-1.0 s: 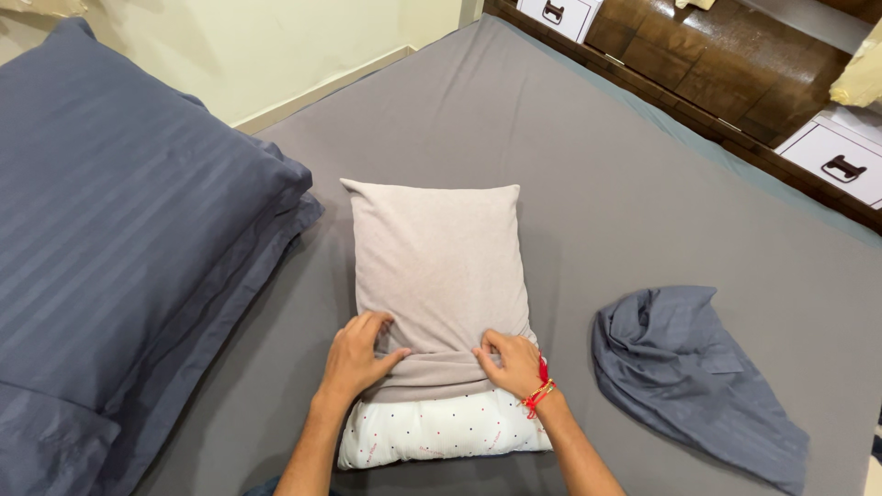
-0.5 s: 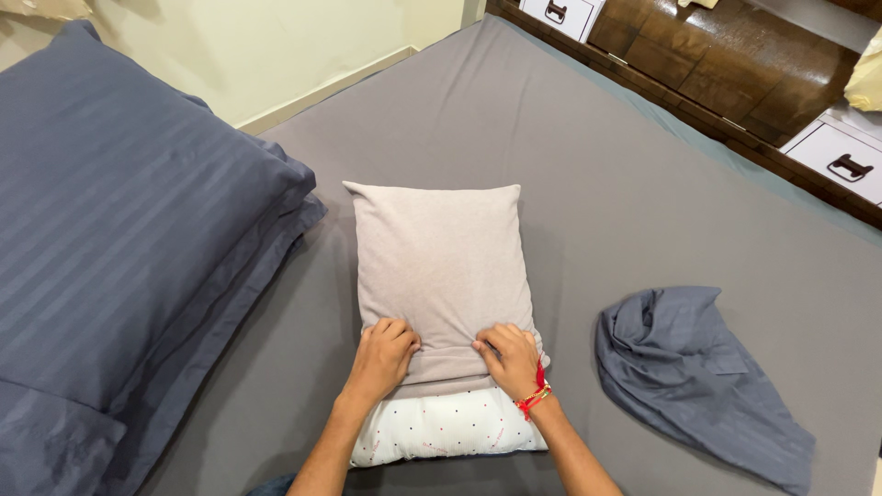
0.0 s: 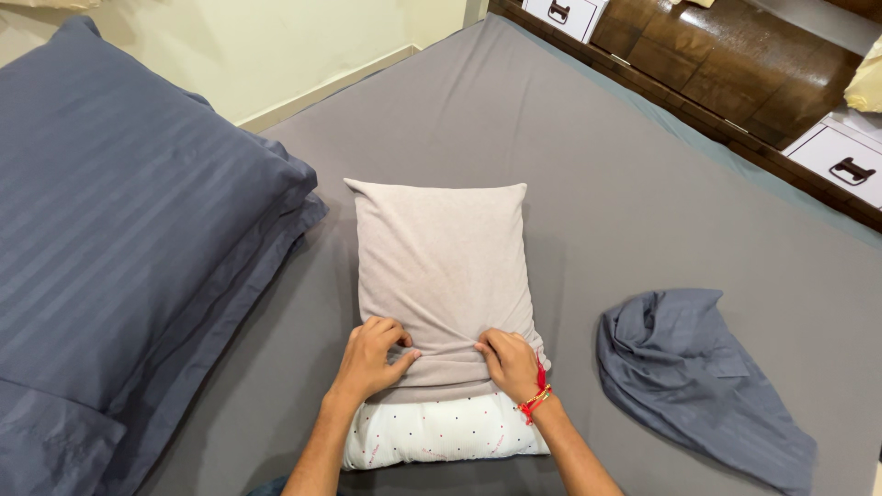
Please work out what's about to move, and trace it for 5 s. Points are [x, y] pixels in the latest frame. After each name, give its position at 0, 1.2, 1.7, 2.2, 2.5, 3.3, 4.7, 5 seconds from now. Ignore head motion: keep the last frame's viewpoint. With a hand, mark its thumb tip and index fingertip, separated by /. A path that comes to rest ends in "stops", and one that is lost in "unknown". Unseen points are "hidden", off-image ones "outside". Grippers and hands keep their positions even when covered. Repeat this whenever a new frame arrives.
white dotted pillow: [444, 428] [442, 433] [443, 433] [450, 431] [451, 430] [443, 412] [453, 416] [451, 405]
left hand: [419, 354]/[406, 345] [415, 350]/[412, 350] [398, 349]/[391, 336] [389, 338]/[387, 336] [388, 335]/[378, 335] [395, 325]/[378, 298] [500, 444]/[513, 392] [490, 395]/[508, 355]
right hand: [477, 345]/[485, 347] [460, 351]/[468, 355] [464, 354]/[475, 359] [499, 333]/[501, 335] [493, 339]/[500, 343] [484, 346]/[497, 332] [549, 365]/[558, 346] [536, 364]/[547, 347]

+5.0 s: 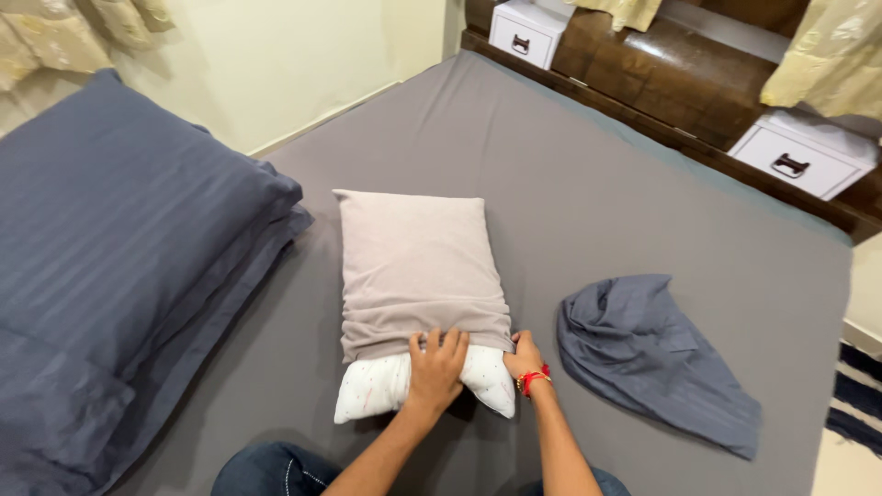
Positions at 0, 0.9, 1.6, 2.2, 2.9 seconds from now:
beige pillowcase: [420, 276] [420, 292] [423, 292] [414, 302] [416, 302]
white dotted pillow: [418, 380] [346, 384] [383, 405] hidden hidden
left hand: [454, 371]/[465, 332] [413, 377]/[417, 343] [332, 395]/[341, 377] [361, 399]/[379, 366] [400, 418]/[396, 358]
right hand: [506, 351]/[516, 335] [463, 404]/[460, 398] [432, 392]/[444, 342] [437, 376]/[442, 371] [450, 372]/[461, 359]

